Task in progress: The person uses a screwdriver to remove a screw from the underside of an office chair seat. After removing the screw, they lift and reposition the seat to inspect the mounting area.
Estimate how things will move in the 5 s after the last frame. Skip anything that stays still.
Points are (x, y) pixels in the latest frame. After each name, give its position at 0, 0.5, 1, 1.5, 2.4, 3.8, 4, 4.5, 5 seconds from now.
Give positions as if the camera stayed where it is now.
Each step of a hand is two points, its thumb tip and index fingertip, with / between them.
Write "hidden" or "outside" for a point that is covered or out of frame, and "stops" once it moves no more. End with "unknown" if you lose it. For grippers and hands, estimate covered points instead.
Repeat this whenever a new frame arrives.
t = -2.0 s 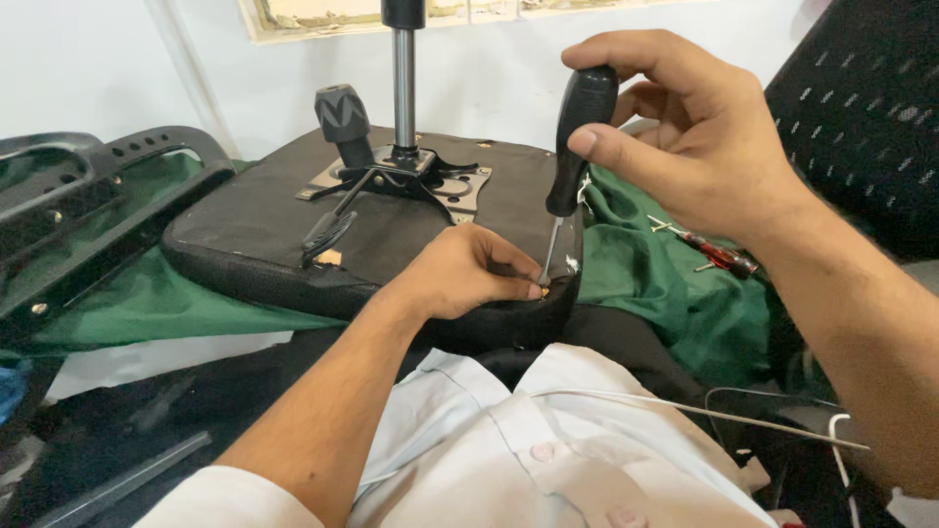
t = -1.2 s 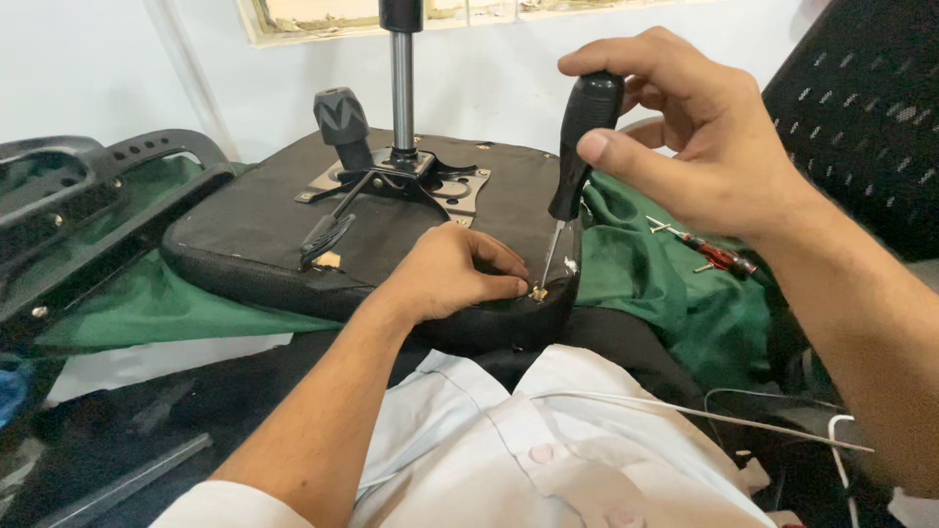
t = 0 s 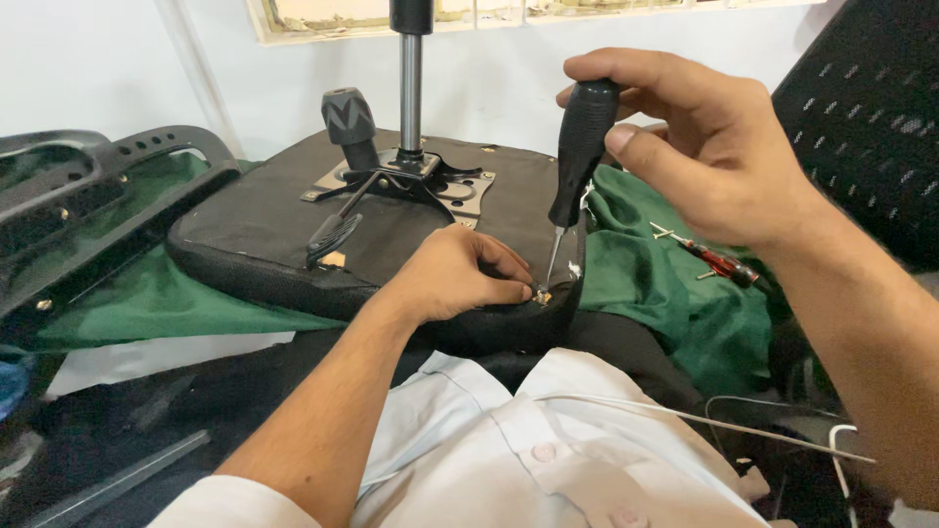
right hand: (622, 145)/(591, 77) (621, 147)/(593, 77) (623, 144)/(597, 84) (618, 146)/(586, 78) (627, 150)/(587, 77) (627, 149)/(582, 82) (592, 153)/(570, 82) stops

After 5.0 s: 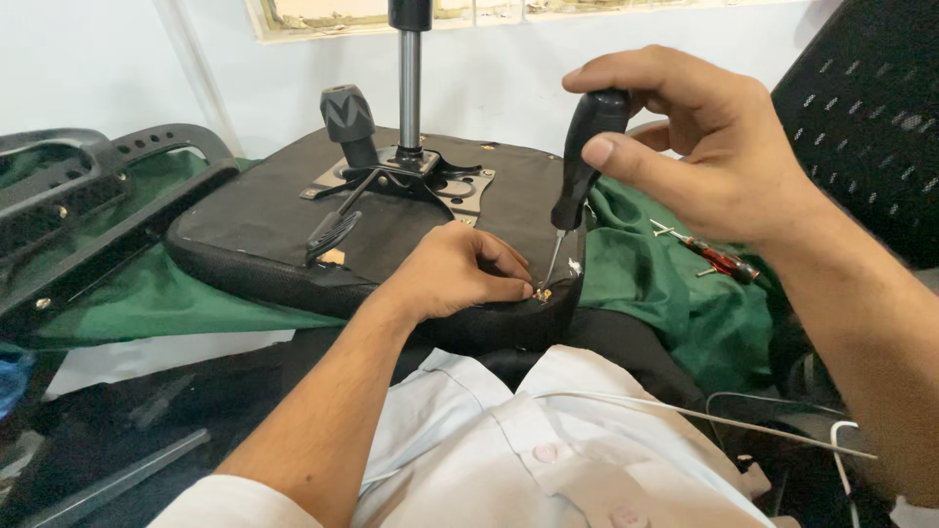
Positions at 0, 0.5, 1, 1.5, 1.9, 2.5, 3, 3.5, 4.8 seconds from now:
right hand: (590, 150)/(570, 81) (590, 148)/(567, 84) (592, 144)/(566, 79) (597, 157)/(574, 90) (607, 144)/(575, 76) (594, 151)/(573, 81) (609, 143)/(581, 85) (595, 158)/(573, 86) (585, 155)/(568, 90)

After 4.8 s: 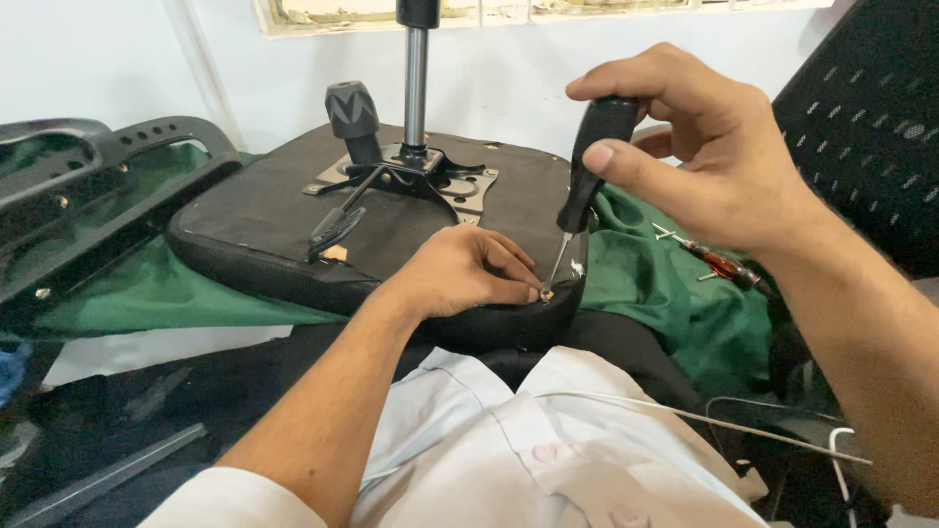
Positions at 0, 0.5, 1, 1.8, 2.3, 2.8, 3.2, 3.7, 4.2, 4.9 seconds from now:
right hand: (591, 157)/(576, 92) (612, 143)/(578, 83) (609, 143)/(573, 80) (595, 150)/(578, 89) (605, 149)/(579, 78) (596, 149)/(586, 90) (595, 147)/(582, 77) (586, 155)/(565, 85) (584, 159)/(567, 92) (604, 138)/(576, 77)

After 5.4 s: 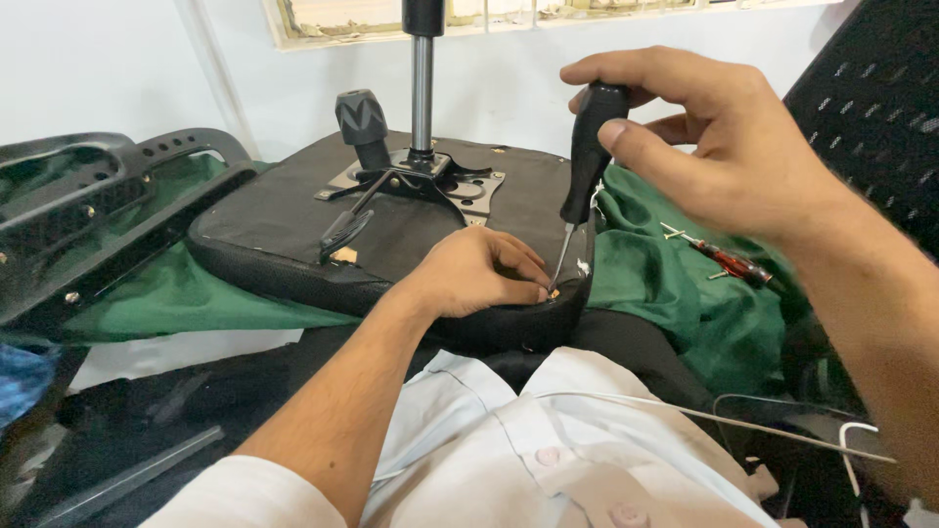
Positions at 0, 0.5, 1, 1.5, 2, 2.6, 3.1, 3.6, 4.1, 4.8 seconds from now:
right hand: (614, 136)/(579, 83) (599, 151)/(566, 94) (604, 151)/(573, 90) (602, 153)/(571, 92) (599, 157)/(574, 89) (612, 155)/(589, 81) (623, 141)/(593, 85) (641, 144)/(598, 86) (624, 148)/(589, 81) (603, 152)/(582, 83)

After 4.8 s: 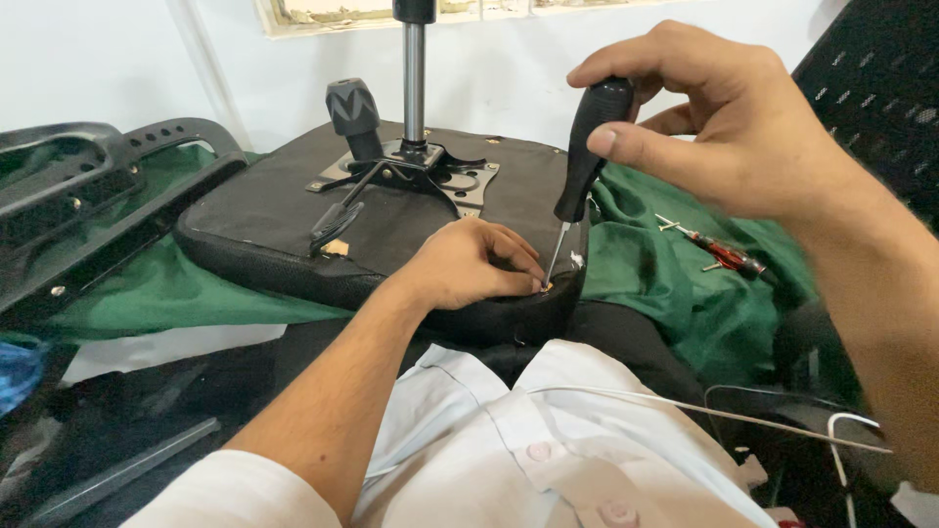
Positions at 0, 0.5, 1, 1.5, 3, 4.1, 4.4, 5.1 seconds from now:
black-handled screwdriver: (580, 176) (579, 177) (579, 178) (583, 177) (581, 166) (557, 167) (566, 164) (558, 168)
right hand: (595, 144)/(573, 73) (608, 132)/(579, 77) (613, 139)/(583, 77) (617, 139)/(609, 79) (627, 119)/(617, 110) (563, 129)/(540, 68) (588, 109)/(555, 57) (584, 128)/(554, 71)

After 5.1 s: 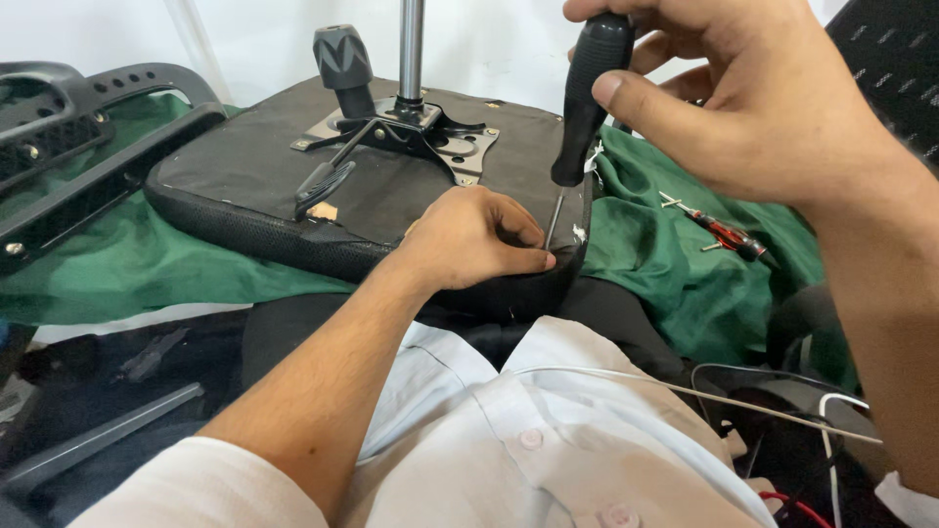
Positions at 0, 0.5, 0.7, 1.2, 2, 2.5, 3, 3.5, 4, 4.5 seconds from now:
left hand: (543, 265)/(532, 253) (543, 267)/(537, 253) (542, 269)/(536, 252) (541, 271)/(532, 261) (542, 274)/(530, 259) (540, 272)/(533, 258) (539, 269)/(535, 260) (521, 262)/(534, 254) stops
right hand: (610, 87)/(583, 18) (591, 94)/(597, 15) (612, 77)/(594, 3) (613, 69)/(598, 9) (618, 90)/(599, 12) (615, 85)/(594, 16) (603, 92)/(579, 12) (603, 89)/(581, 10) (596, 94)/(585, 12) (586, 101)/(610, 21)

